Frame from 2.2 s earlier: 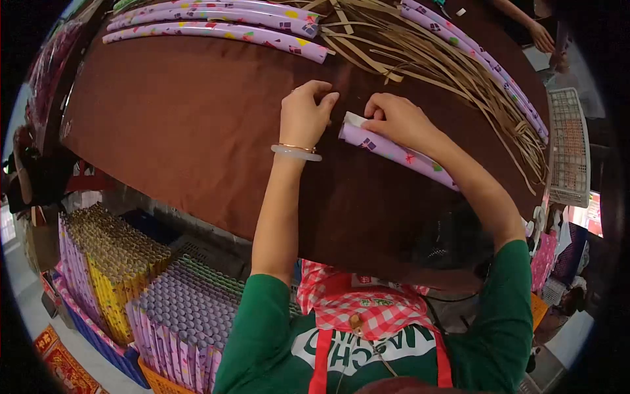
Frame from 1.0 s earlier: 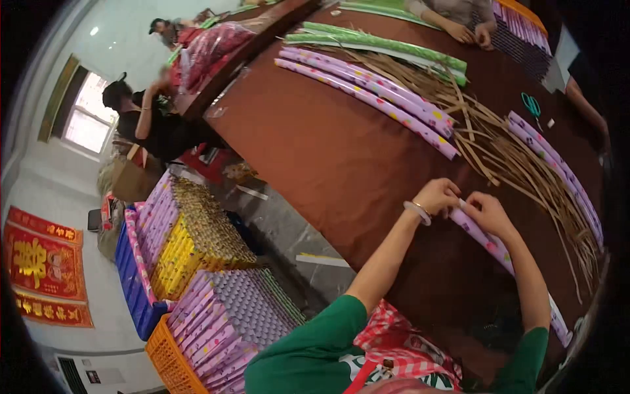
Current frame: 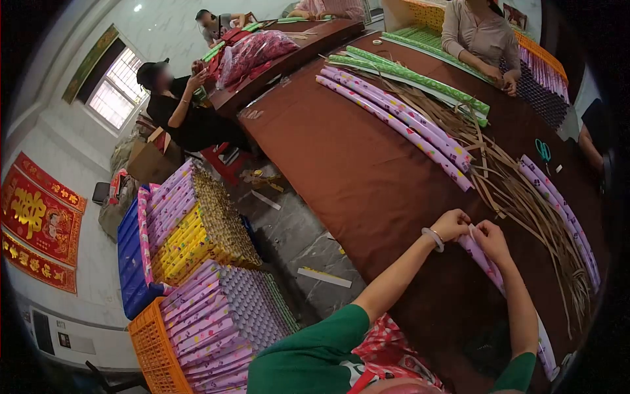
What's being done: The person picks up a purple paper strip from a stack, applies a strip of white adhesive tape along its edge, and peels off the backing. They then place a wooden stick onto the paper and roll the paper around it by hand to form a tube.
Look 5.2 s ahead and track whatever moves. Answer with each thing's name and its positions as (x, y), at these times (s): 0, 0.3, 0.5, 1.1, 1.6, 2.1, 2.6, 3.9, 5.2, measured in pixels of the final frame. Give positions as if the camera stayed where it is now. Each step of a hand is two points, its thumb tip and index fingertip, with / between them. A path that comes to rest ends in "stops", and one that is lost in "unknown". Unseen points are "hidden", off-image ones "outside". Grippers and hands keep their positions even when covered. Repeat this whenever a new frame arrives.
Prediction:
purple patterned paper sheet, partly rolled: (506, 286) (509, 291) (508, 288) (520, 293) (520, 300) (512, 295) (511, 291) (510, 287) (523, 300)
right hand: (475, 231)/(477, 233) (474, 231)/(475, 234) (474, 229)/(474, 225) (472, 229)/(477, 230) (519, 124)/(531, 95) (527, 93)/(531, 58) (455, 48)/(432, 9) (438, 226)/(429, 215) (471, 226)/(474, 226)

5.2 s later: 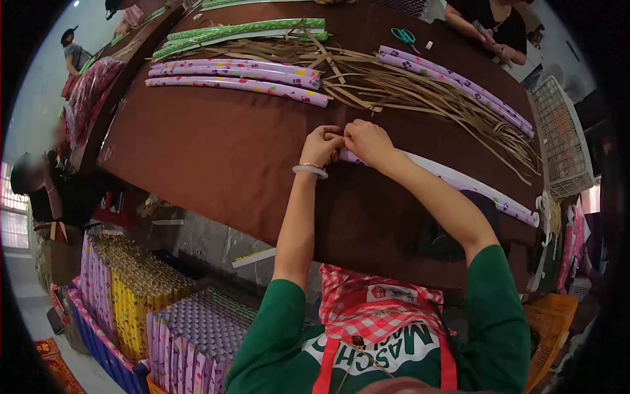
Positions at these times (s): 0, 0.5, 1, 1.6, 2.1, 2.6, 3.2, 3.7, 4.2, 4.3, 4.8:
white tape backing strip: hidden hidden hidden (348, 139) (385, 152) (480, 191) (495, 186) stops
right hand: (347, 136)/(351, 135) (349, 137)/(352, 136) (348, 138)/(351, 136) (350, 139)/(356, 137) (425, 159)/(426, 160) (523, 209)/(523, 213) (505, 151)/(501, 148) (389, 132)/(385, 139) (392, 140)/(389, 148) stops

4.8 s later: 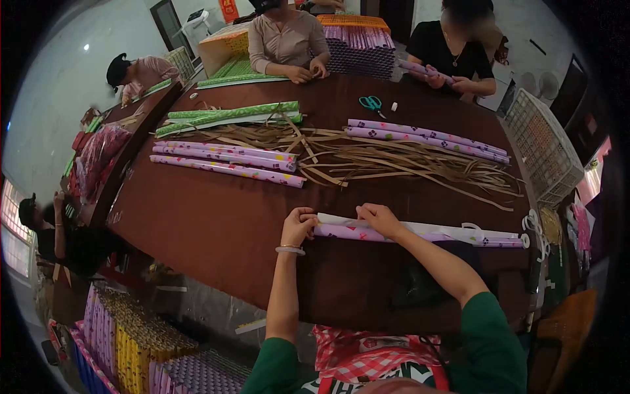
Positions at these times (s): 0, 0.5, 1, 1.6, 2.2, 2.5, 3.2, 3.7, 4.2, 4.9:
purple patterned paper sheet, partly rolled: (426, 233) (429, 234) (425, 232) (414, 233) (412, 233) (409, 236) (400, 233) (415, 230) (432, 233) (408, 230)
right hand: (358, 210)/(360, 219) (356, 214)/(356, 217) (357, 216)/(357, 216) (359, 217)/(356, 218) (356, 221)/(356, 223) (359, 219)/(357, 223) (371, 195)/(366, 195) (431, 173)/(425, 173) (429, 241)/(434, 230) (319, 196)/(323, 194)

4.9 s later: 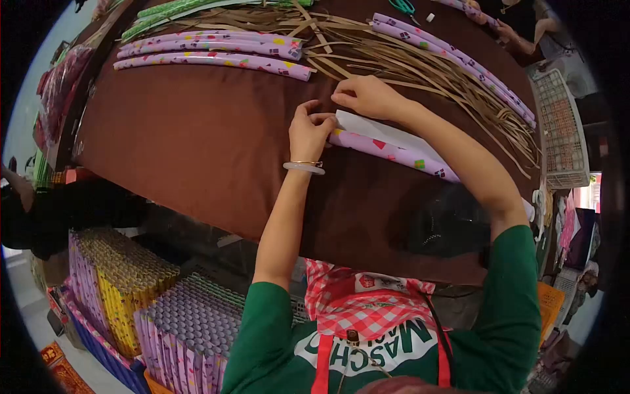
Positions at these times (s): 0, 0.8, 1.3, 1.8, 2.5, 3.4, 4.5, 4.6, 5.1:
purple patterned paper sheet, partly rolled: (443, 165) (445, 163) (445, 166) (442, 165) (434, 155) (463, 163) (460, 163) (459, 162) (457, 148)
left hand: (334, 118)/(316, 103) (331, 116)/(320, 107) (333, 116)/(321, 105) (333, 119)/(321, 106) (326, 112)/(315, 100) (403, 155)/(404, 136) (432, 174)/(438, 163) (441, 175)/(441, 166) (416, 149)/(417, 139)
right hand: (336, 96)/(339, 94) (333, 110)/(339, 108) (335, 111)/(342, 110) (336, 112)/(341, 111) (514, 250)/(515, 241) (546, 369)/(542, 377) (498, 206)/(506, 199) (494, 201)/(502, 194) (494, 202)/(498, 194)

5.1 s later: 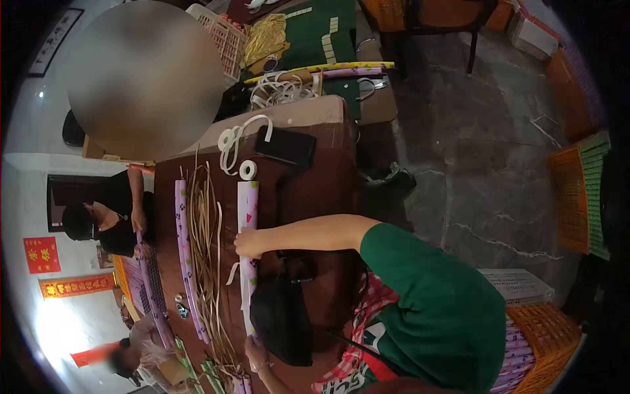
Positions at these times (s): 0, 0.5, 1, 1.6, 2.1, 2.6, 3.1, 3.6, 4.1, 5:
purple patterned paper sheet, partly rolled: (248, 266) (268, 265) (269, 273) (269, 269) (269, 275) stops
white tape backing strip: (233, 271) (233, 271) (235, 284) (251, 154) (225, 217) (225, 217) hidden hidden hidden hidden
left hand: (256, 340)/(251, 336) (263, 340)/(254, 335) (263, 339)/(253, 337) (262, 339)/(251, 337) (263, 340)/(252, 338) (261, 345)/(250, 345) (250, 393)/(249, 393) (253, 389)/(251, 389) (252, 386)/(250, 385) (252, 385)/(250, 384)
right hand: (260, 254)/(251, 251) (262, 255)/(250, 251) (246, 293)/(243, 289) (241, 128)/(244, 120) (256, 283)/(245, 287) (240, 303)/(233, 307) (146, 232)/(147, 221) (224, 331)/(220, 330) (207, 327)/(205, 323) (224, 333)/(220, 330)

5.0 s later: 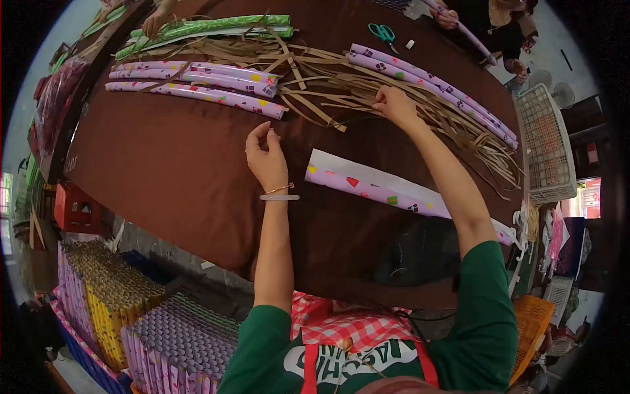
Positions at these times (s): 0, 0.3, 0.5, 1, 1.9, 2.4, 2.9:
long thin brown strip: hidden (387, 114) (388, 115) (452, 77) (528, 255) (520, 241) (499, 297)
left hand: (271, 131)/(269, 125) (269, 132)/(268, 126) (269, 132)/(268, 125) (267, 131)/(265, 126) (263, 130)/(258, 122) (441, 224)/(443, 207) (416, 233)/(415, 227)
right hand: (374, 107)/(380, 101) (376, 107)/(384, 104) (377, 106)/(382, 104) (457, 39)/(446, 32) (593, 210)/(587, 211) (473, 230)/(469, 223) (504, 304)/(500, 299)

